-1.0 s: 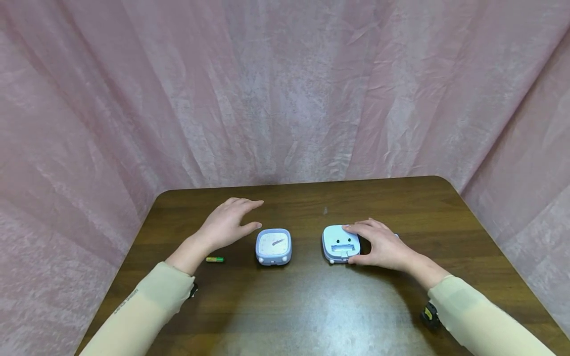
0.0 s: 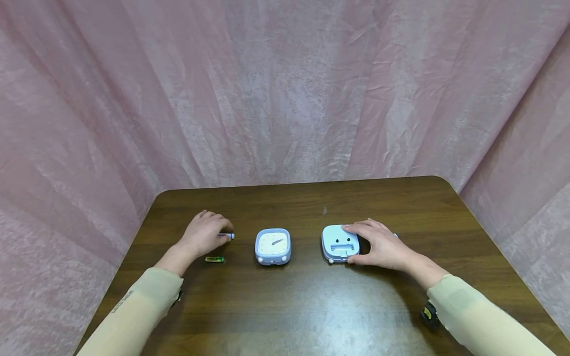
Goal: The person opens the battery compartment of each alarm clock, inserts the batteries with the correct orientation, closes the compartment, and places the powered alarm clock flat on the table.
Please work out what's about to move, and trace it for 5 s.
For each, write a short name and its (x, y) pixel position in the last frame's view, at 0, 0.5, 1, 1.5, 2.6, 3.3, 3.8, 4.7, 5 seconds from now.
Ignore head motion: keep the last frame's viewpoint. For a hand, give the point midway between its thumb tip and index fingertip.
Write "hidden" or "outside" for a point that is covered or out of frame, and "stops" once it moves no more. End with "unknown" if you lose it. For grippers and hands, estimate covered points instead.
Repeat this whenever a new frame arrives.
white AA battery: (226, 235) (228, 235) (228, 236) (229, 236) (234, 221) (249, 211) (271, 209) (317, 215) (329, 220)
left hand: (230, 235) (231, 237) (231, 237) (231, 238) (237, 222) (251, 213) (272, 212) (317, 218) (328, 223)

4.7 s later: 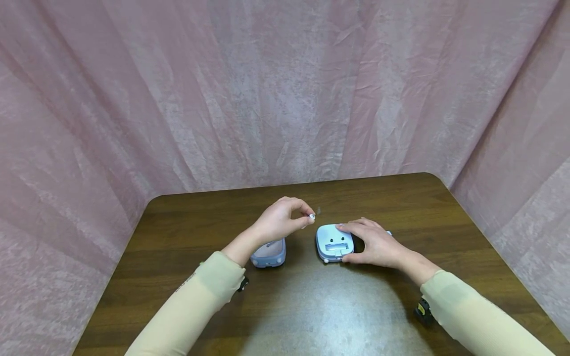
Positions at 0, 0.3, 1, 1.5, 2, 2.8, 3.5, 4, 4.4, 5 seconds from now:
white AA battery: (310, 216) (322, 220) (337, 233) (340, 237) (342, 242) (342, 245) (342, 245) (341, 246) hidden hidden
left hand: (310, 218) (321, 222) (338, 234) (341, 238) (344, 243) stops

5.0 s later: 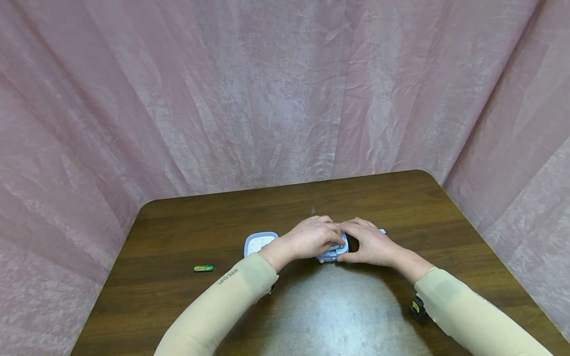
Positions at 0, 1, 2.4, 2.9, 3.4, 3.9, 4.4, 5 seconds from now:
left hand: (337, 244) (334, 247) (316, 233) (318, 238) (321, 240) stops

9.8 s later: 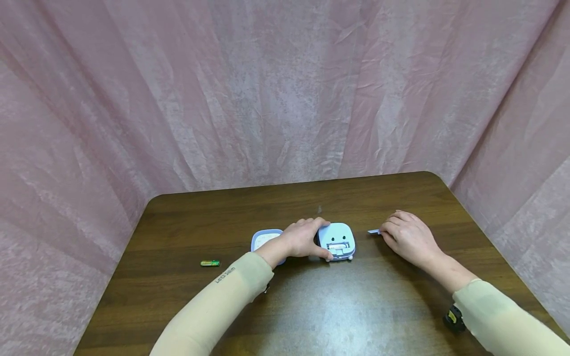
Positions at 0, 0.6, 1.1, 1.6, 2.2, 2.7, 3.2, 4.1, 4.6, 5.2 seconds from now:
light blue battery cover: (377, 231) (359, 235) (341, 245) stops
right hand: (378, 231) (361, 237) (349, 243) (341, 246) (338, 246) (338, 247) (337, 248) (336, 247) (337, 246) (344, 236)

